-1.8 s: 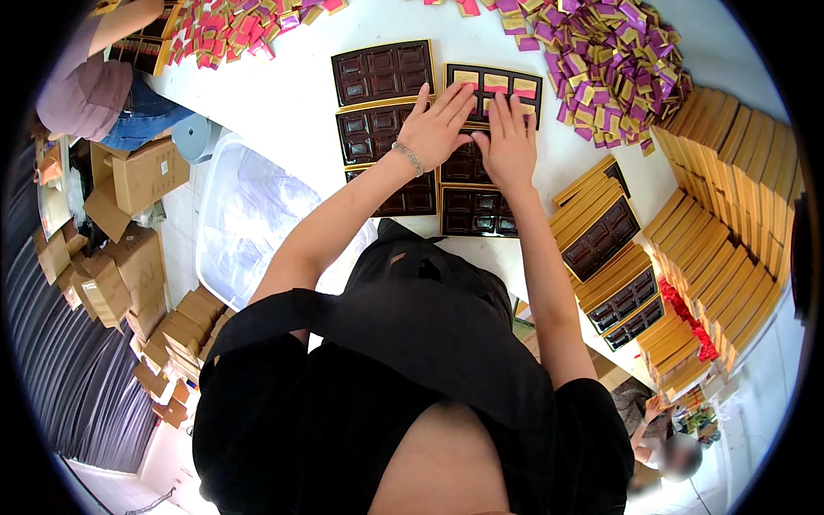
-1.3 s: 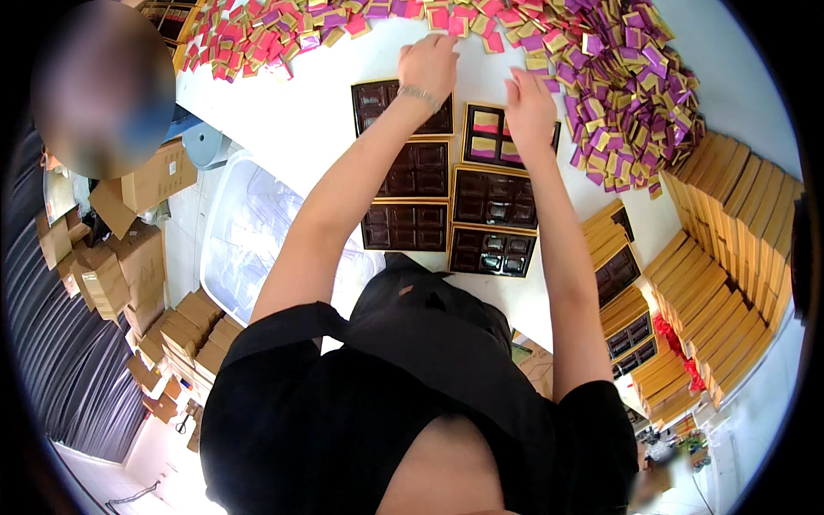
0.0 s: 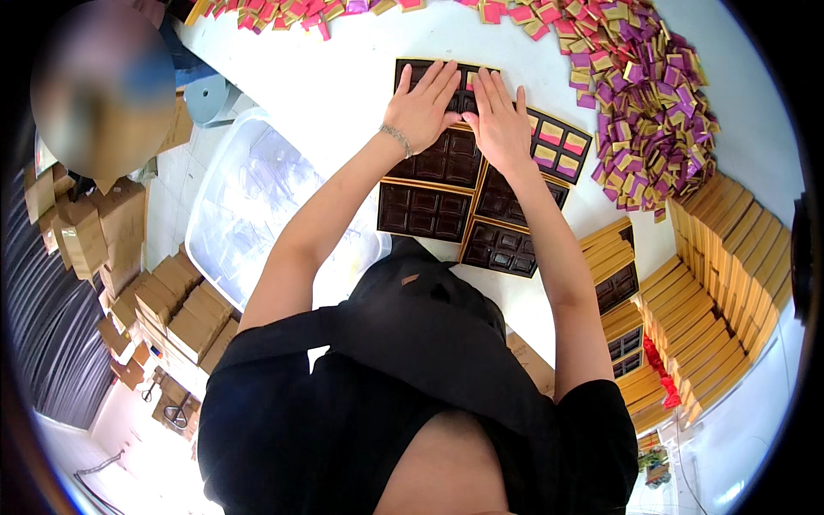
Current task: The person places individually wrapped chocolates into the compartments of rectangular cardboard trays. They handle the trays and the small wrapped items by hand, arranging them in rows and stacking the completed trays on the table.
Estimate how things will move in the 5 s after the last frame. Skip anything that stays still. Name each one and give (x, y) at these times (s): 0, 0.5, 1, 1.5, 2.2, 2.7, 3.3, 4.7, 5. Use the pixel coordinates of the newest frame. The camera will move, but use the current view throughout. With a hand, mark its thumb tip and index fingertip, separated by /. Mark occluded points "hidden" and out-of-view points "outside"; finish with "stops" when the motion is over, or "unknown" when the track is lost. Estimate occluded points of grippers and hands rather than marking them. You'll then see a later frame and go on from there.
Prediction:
pink and gold chocolate: hidden hidden (485, 87) (453, 81) (407, 75) (411, 77) stops
pink and gold chocolate: hidden hidden (422, 105) (398, 144) (402, 140) stops
pink and gold chocolate: hidden hidden (484, 57) (484, 57) (484, 57) (488, 59) (521, 50) (466, 144) (466, 144)
pink and gold chocolate: hidden hidden hidden hidden hidden hidden (500, 29) hidden (437, 138)
left hand: (457, 113)/(456, 73) (511, 25)/(524, 15) (417, 99)/(418, 90) (396, 134)/(396, 128) (424, 183)/(417, 139) (442, 63)/(456, 49) (486, 37)/(493, 23) (448, 140)/(452, 98) (497, 12)/(501, 2)
right hand: (469, 109)/(478, 79) (525, 32)/(536, 22) (492, 85)/(494, 72) (429, 74)/(421, 61) (412, 104)/(420, 70) (506, 62)/(485, 50) (529, 43)/(523, 43) (493, 126)/(501, 108) (525, 31)/(528, 19)

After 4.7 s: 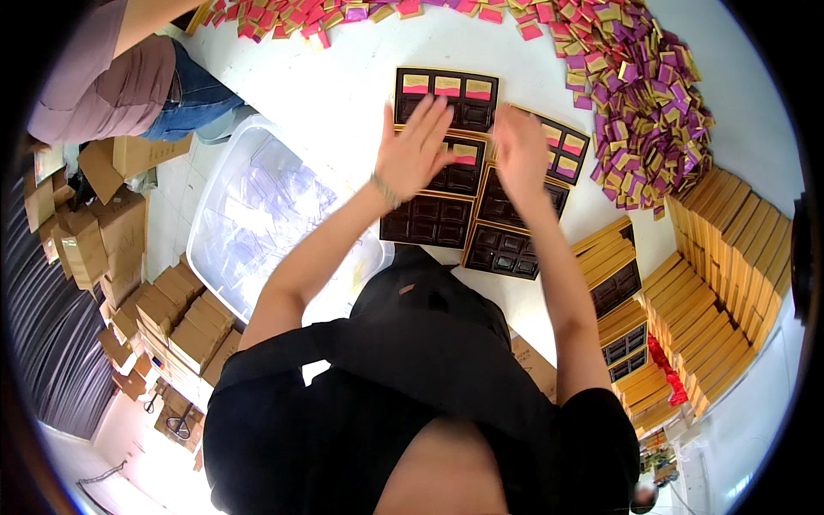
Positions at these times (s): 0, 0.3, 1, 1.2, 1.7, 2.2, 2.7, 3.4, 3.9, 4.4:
pink and gold chocolate: hidden hidden (411, 179) (395, 199) (400, 203) (407, 184) stops
pink and gold chocolate: hidden hidden (474, 178) (447, 204) (426, 208) (431, 201) (437, 194) stops
pink and gold chocolate: hidden hidden hidden hidden hidden hidden hidden (502, 210) (512, 185) (516, 190)
pink and gold chocolate: hidden hidden hidden hidden hidden hidden (496, 24) (532, 227) (538, 198) hidden
left hand: (449, 144)/(452, 103) (494, 16)/(498, 6) (404, 169)/(410, 158) (393, 199)/(394, 187) (402, 204)/(381, 205) (408, 191)/(375, 186) (470, 18)/(470, 3) (503, 204)/(504, 195) (503, 186)/(510, 169) (503, 203)/(517, 169)
right hand: (493, 130)/(501, 111) (522, 35)/(525, 23) (484, 172)/(480, 174) (460, 204)/(453, 204) (426, 231)/(424, 204) (429, 215)/(430, 185) (504, 42)/(490, 23) (536, 219)/(537, 214) (538, 200)/(549, 192) (524, 198)/(540, 178)

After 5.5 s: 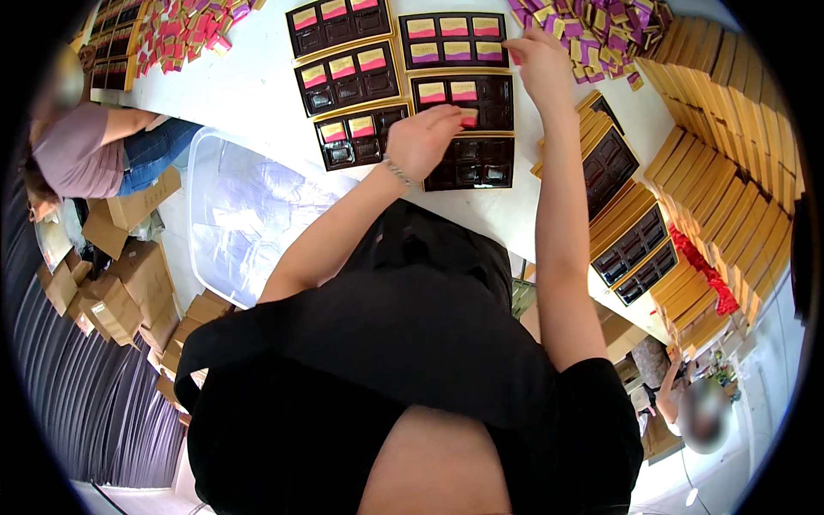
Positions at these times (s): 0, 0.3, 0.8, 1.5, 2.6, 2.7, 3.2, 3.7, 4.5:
pink and gold chocolate: (507, 45) (503, 61) (493, 93) (500, 101) hidden hidden hidden (499, 96) (499, 96)
pink and gold chocolate: (466, 117) (486, 141) (493, 157) stops
pink and gold chocolate: hidden hidden hidden hidden hidden hidden outside (384, 52) (436, 151)
left hand: (456, 131)/(460, 121) (477, 154)/(484, 144) (489, 178)/(498, 164) (474, 173)/(487, 147) outside outside outside (376, 55)/(375, 47) (428, 150)/(427, 143)
right hand: (519, 50)/(509, 41) (492, 77)/(477, 74) (509, 95)/(499, 73) (507, 123)/(501, 93) (459, 60)/(462, 31) outside outside outside (474, 178)/(477, 170)

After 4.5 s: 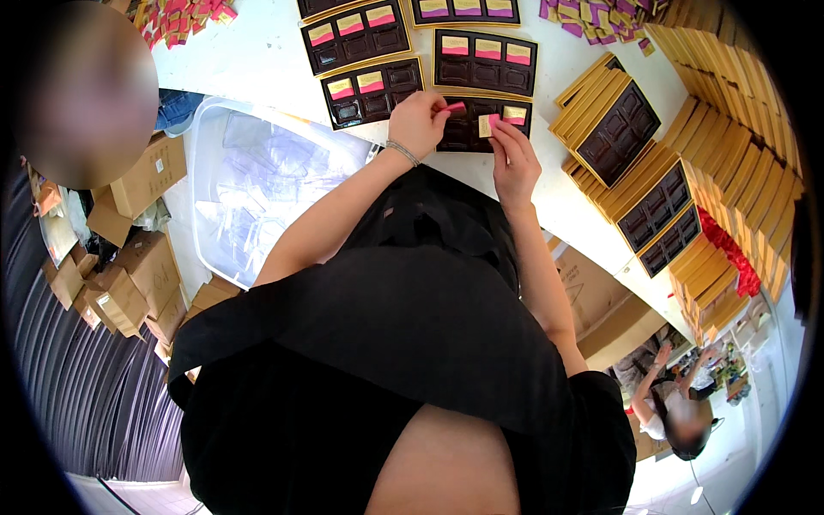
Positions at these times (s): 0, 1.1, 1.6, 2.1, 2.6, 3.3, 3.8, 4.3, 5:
purple and gold chocolate: hidden hidden hidden hidden outside (479, 30) (450, 77) stops
purple and gold chocolate: hidden hidden hidden hidden (569, 31) (495, 73) (484, 75) stops
left hand: (444, 111)/(443, 103) (456, 122)/(456, 105) (464, 163)/(464, 115) outside outside (460, 91)/(465, 69) (441, 122)/(461, 80) (434, 124)/(462, 88) (532, 18)/(535, 0)
right hand: (493, 138)/(496, 128) (500, 127)/(505, 120) (466, 157)/(483, 119) (562, 20)/(575, 2) (564, 34)/(576, 25) (495, 105)/(494, 80) (470, 108)/(483, 82) (481, 103)/(487, 77) (560, 48)/(562, 41)

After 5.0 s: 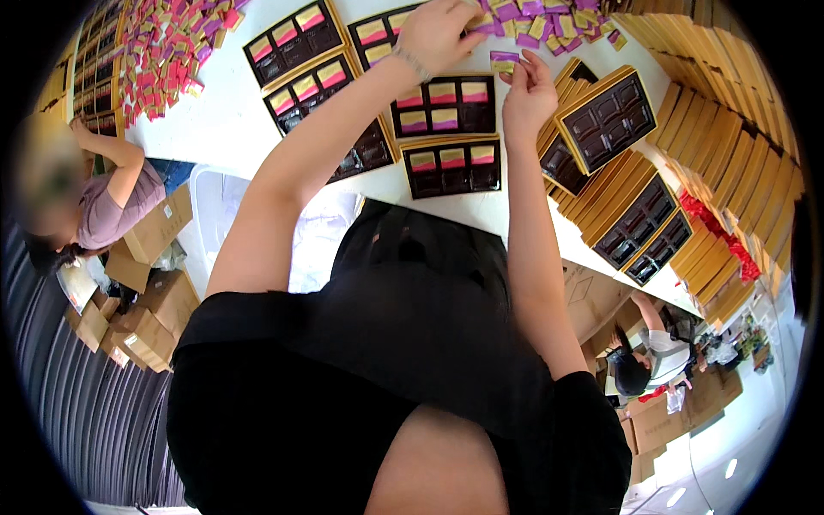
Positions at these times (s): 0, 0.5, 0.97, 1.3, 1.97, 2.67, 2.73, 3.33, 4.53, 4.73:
purple and gold chocolate: (503, 62) (470, 117) (472, 116) stops
purple and gold chocolate: (480, 22) (449, 180) (486, 182) stops
purple and gold chocolate: hidden hidden hidden hidden hidden (447, 65) (435, 100) (426, 187) (431, 194) (433, 195)
purple and gold chocolate: hidden hidden hidden hidden (531, 40) (499, 56) (500, 73) (469, 177) (459, 186) (458, 187)
left hand: (479, 39)/(479, 18) (447, 187)/(450, 173) (478, 190)/(487, 177) (478, 200)/(493, 181) (473, 100)/(491, 81) (438, 65)/(438, 52) (425, 96)/(424, 83) (424, 181)/(420, 176) (425, 194)/(418, 194) (429, 199)/(417, 200)
right hand: (517, 63)/(518, 55) (482, 126)/(464, 116) (478, 125)/(453, 110) (489, 133)/(474, 106) (525, 51)/(533, 34) (517, 55)/(509, 48) (517, 71)/(506, 65) (473, 186)/(469, 175) (455, 184)/(464, 179) (458, 190)/(465, 184)

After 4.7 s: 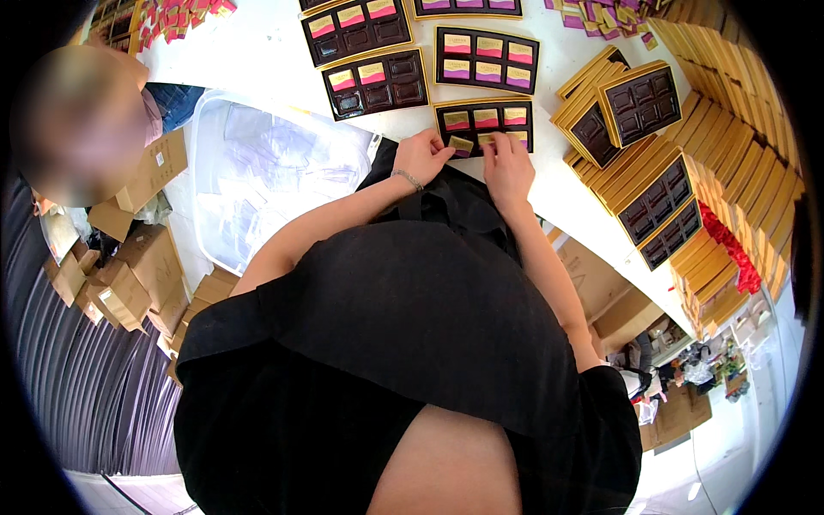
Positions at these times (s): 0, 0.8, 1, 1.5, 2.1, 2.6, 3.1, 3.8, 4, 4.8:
purple and gold chocolate: hidden hidden hidden hidden hidden hidden hidden outside outside (393, 31)
left hand: (451, 153)/(437, 153) (462, 151)/(435, 151) (500, 25)/(489, 18) outside outside outside (348, 2)/outside outside outside outside/(309, 5)
right hand: (485, 145)/(493, 141) (492, 158)/(492, 134) (550, 36)/(562, 28) outside (373, 11)/outside (373, 9)/outside outside outside outside (396, 31)/(379, 21)

